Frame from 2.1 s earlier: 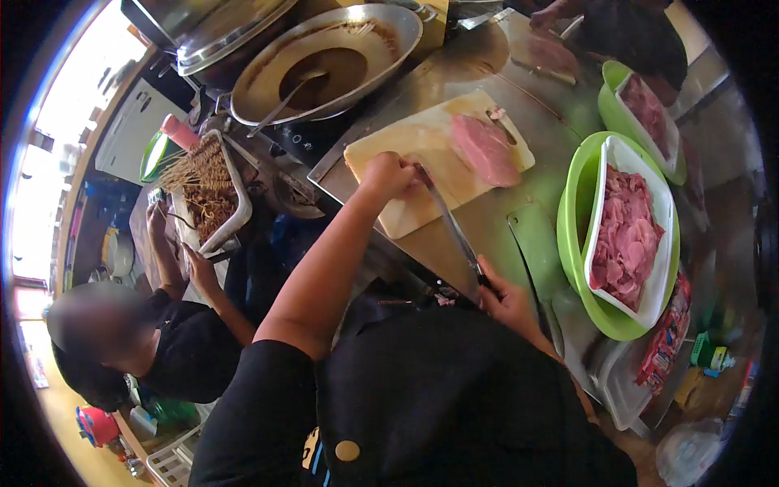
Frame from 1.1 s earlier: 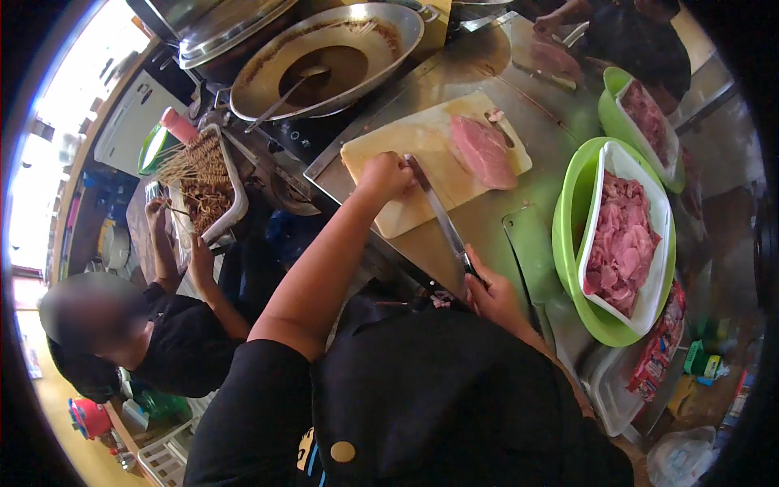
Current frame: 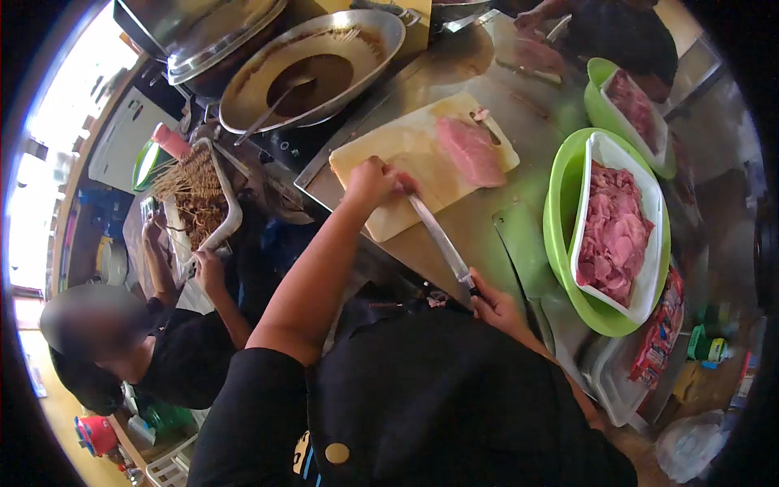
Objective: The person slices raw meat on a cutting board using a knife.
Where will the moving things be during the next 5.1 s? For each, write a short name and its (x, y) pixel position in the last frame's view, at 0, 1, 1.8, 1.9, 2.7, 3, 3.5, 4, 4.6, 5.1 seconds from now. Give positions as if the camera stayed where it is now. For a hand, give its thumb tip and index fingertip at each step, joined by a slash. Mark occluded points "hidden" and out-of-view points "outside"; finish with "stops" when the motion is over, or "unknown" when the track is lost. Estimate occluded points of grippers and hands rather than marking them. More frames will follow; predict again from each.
long knife with black handle: (447, 247) (418, 210) (464, 217) (466, 222) (473, 224) (475, 222) (445, 211) (465, 209) (454, 213) (442, 217)
small piece of raw meat: (403, 183) (401, 183) (400, 181) (402, 183) (402, 158) (399, 168) (400, 171) stops
left hand: (392, 174)/(383, 172) (390, 186)/(377, 187) (402, 197)/(409, 176) (407, 202)/(416, 185) (406, 174)/(408, 146) (378, 174)/(370, 144) (396, 170)/(388, 160) (400, 181)/(404, 158) (406, 200)/(405, 167) (395, 202)/(401, 192)
right hand: (473, 300)/(471, 266) (446, 260)/(443, 230) (486, 268)/(482, 242) (486, 273)/(482, 247) (491, 281)/(490, 254) (492, 277)/(489, 250) (467, 256)/(463, 227) (487, 256)/(481, 230) (478, 268)/(474, 240) (481, 268)/(473, 238)

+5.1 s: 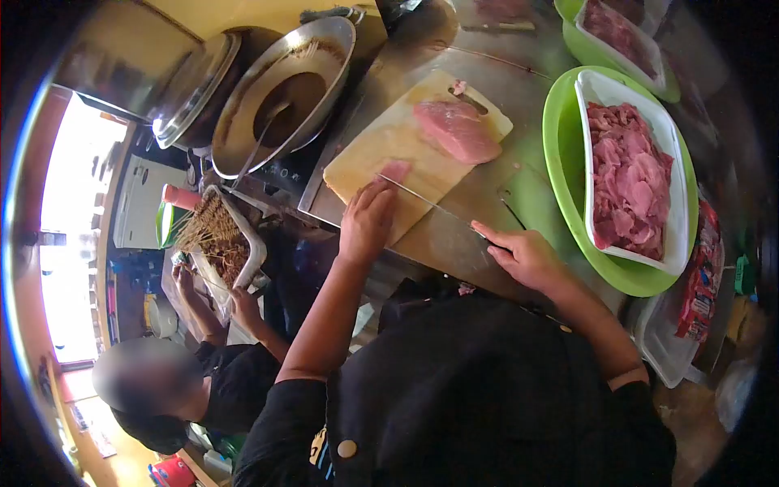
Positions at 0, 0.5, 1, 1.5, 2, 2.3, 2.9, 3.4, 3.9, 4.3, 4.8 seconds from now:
long knife with black handle: (438, 208) (451, 188) (456, 204) (452, 204) (449, 211) (441, 210) (457, 211) (440, 235) (435, 241) (412, 228) (424, 254)
small piece of raw meat: (393, 173) (390, 174) hidden hidden hidden (398, 180) (396, 181) (397, 204) stops
left hand: (391, 204)/(393, 193) (382, 205)/(385, 195) (415, 198)/(403, 163) (411, 197)/(403, 163) (414, 193)/(401, 162) (398, 197)/(386, 163) (392, 187)/(383, 173) (377, 217)/(369, 196) (401, 231)/(400, 212) (393, 227)/(389, 217) (378, 219)/(377, 212)
right hand: (492, 250)/(475, 222) (495, 237)/(484, 207) (492, 246)/(481, 221) (484, 241)/(474, 216) (478, 252)/(469, 224) (470, 257)/(463, 229) (494, 266)/(484, 230) (481, 284)/(468, 248) (480, 297)/(462, 263) (437, 267)/(429, 236) (461, 318)/(456, 279)

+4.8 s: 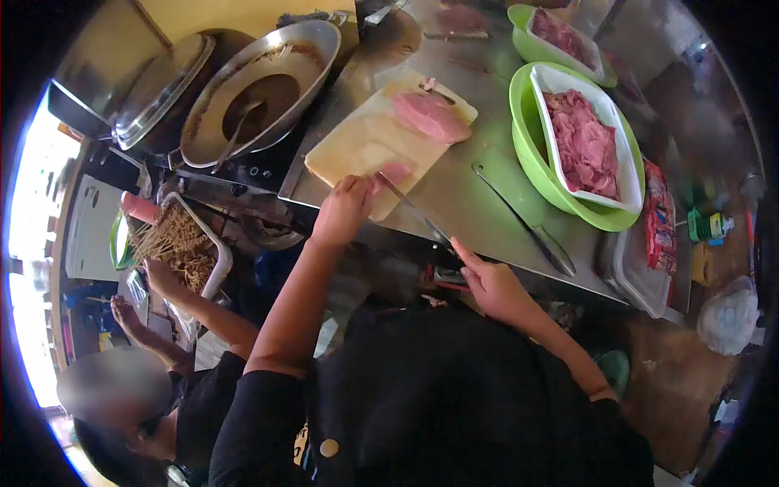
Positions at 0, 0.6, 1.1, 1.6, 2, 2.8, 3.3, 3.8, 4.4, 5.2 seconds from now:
long knife with black handle: (422, 217) (440, 201) (465, 206) (488, 202) (434, 205) (419, 206) (416, 216) (409, 205) (403, 195) (409, 223)
small piece of raw meat: (391, 175) (387, 178) (382, 192) (431, 157) (390, 177) (390, 177) (390, 177) (390, 177) hidden hidden
left hand: (369, 193)/(367, 187) (379, 188)/(375, 170) (398, 183)/(400, 175) (413, 146)/(406, 130) (380, 195)/(370, 170) (399, 204)/(388, 170) (402, 205)/(388, 170) (369, 194)/(353, 163) (393, 203)/(382, 169) (397, 203)/(380, 170)
right hand: (465, 273)/(456, 236) (471, 261)/(467, 230) (487, 256)/(485, 230) (507, 260)/(504, 231) (461, 256)/(457, 226) (443, 254)/(438, 226) (438, 262)/(435, 231) (432, 252)/(429, 225) (425, 239)/(424, 212) (429, 269)/(426, 242)

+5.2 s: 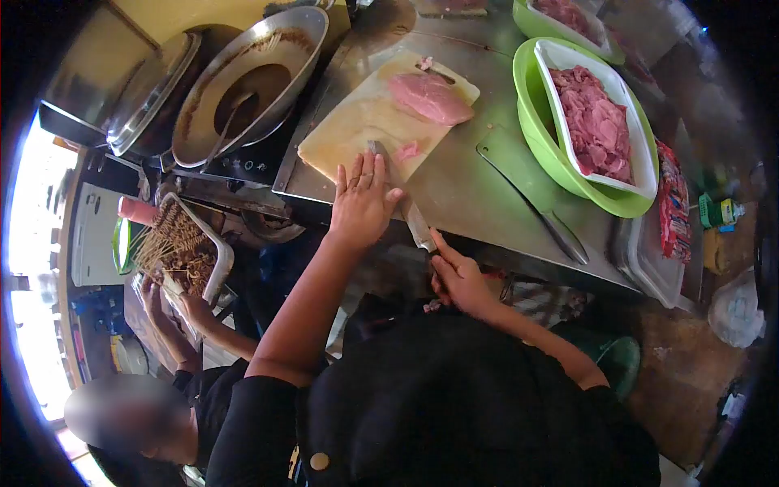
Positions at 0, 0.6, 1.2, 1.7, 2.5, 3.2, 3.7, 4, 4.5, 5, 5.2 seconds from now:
long knife with black handle: (410, 212) (405, 206) (401, 208) (409, 218) (406, 213) (420, 215) (423, 220) (424, 222) (412, 215) (411, 216) (399, 203)
right hand: (433, 261)/(429, 232) (424, 244)/(420, 216) (423, 249)/(418, 220) (437, 270)/(432, 229) (442, 269)/(432, 229) (456, 259)/(445, 236) (458, 260)/(448, 239) (462, 264)/(450, 243) (448, 254)/(436, 231) (443, 254)/(435, 229) (436, 246)/(429, 221)

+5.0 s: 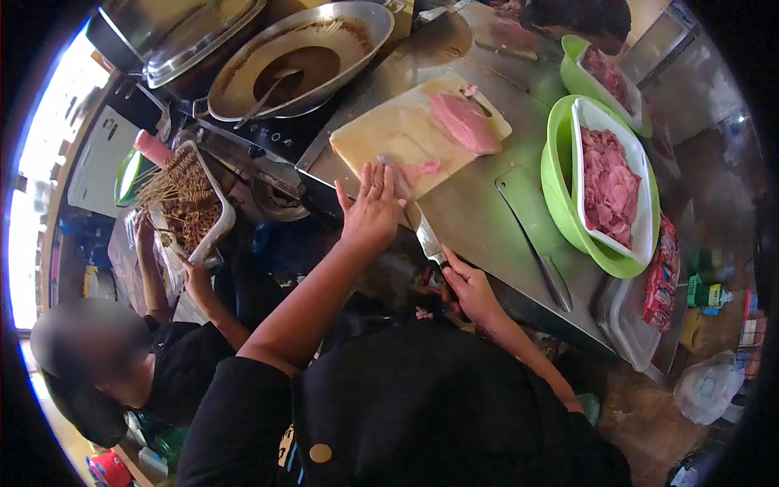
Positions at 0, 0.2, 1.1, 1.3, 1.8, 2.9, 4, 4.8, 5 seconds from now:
long knife with black handle: (421, 226) (414, 212) (422, 238) (427, 246) (419, 230) (410, 206) (531, 257) (551, 247) (556, 248)
small piece of raw meat: (407, 178) (406, 175) (395, 179) (397, 178) (393, 178) (398, 180) (430, 159) (674, 187) hidden
left hand: (397, 201)/(384, 169) (398, 200)/(385, 167) (380, 176)/(368, 175) (382, 174)/(369, 173) (374, 175)/(369, 171) (375, 197)/(388, 186) (432, 150)/(426, 151) (683, 179)/(683, 169) (635, 131)/(634, 115)
right hand: (442, 269)/(440, 245) (438, 260)/(436, 236) (455, 305)/(445, 272) (463, 313)/(454, 281) (447, 287)/(444, 253) (436, 258)/(433, 229) (549, 329)/(552, 298) (576, 312)/(572, 282) (575, 307)/(575, 276)

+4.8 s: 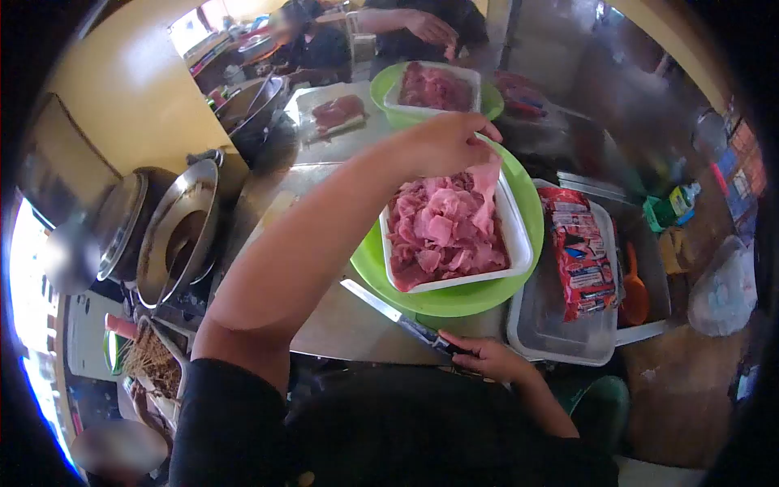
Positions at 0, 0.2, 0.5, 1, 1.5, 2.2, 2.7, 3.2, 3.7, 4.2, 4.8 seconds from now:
long knife with black handle: (396, 317) (403, 314) (404, 310) (371, 292) (311, 298) (348, 289) (313, 279) (340, 276) (298, 292) (277, 294) (281, 284)
large slab of raw meat: (298, 239) (298, 239) (298, 239) (302, 245) (258, 275) (263, 272) (262, 269) (252, 233) (266, 290) (271, 287) (271, 286)
left hand: (487, 159)/(491, 143) (413, 152)/(412, 131) (304, 224)/(298, 199) (288, 241)/(289, 236) (247, 282)/(229, 279) (257, 310)/(237, 285) (273, 294)/(266, 281) (239, 237)/(245, 231) (244, 305)/(241, 293) (255, 300)/(251, 293) (255, 291)/(251, 286)
right hand: (453, 363)/(442, 334) (452, 358)/(442, 328) (449, 355)/(443, 322) (398, 346)/(399, 315) (340, 336)/(335, 307) (374, 335)/(370, 305) (353, 326)/(343, 296) (369, 328)/(365, 296) (336, 335)/(329, 311) (316, 327)/(308, 306) (309, 317)/(303, 300)

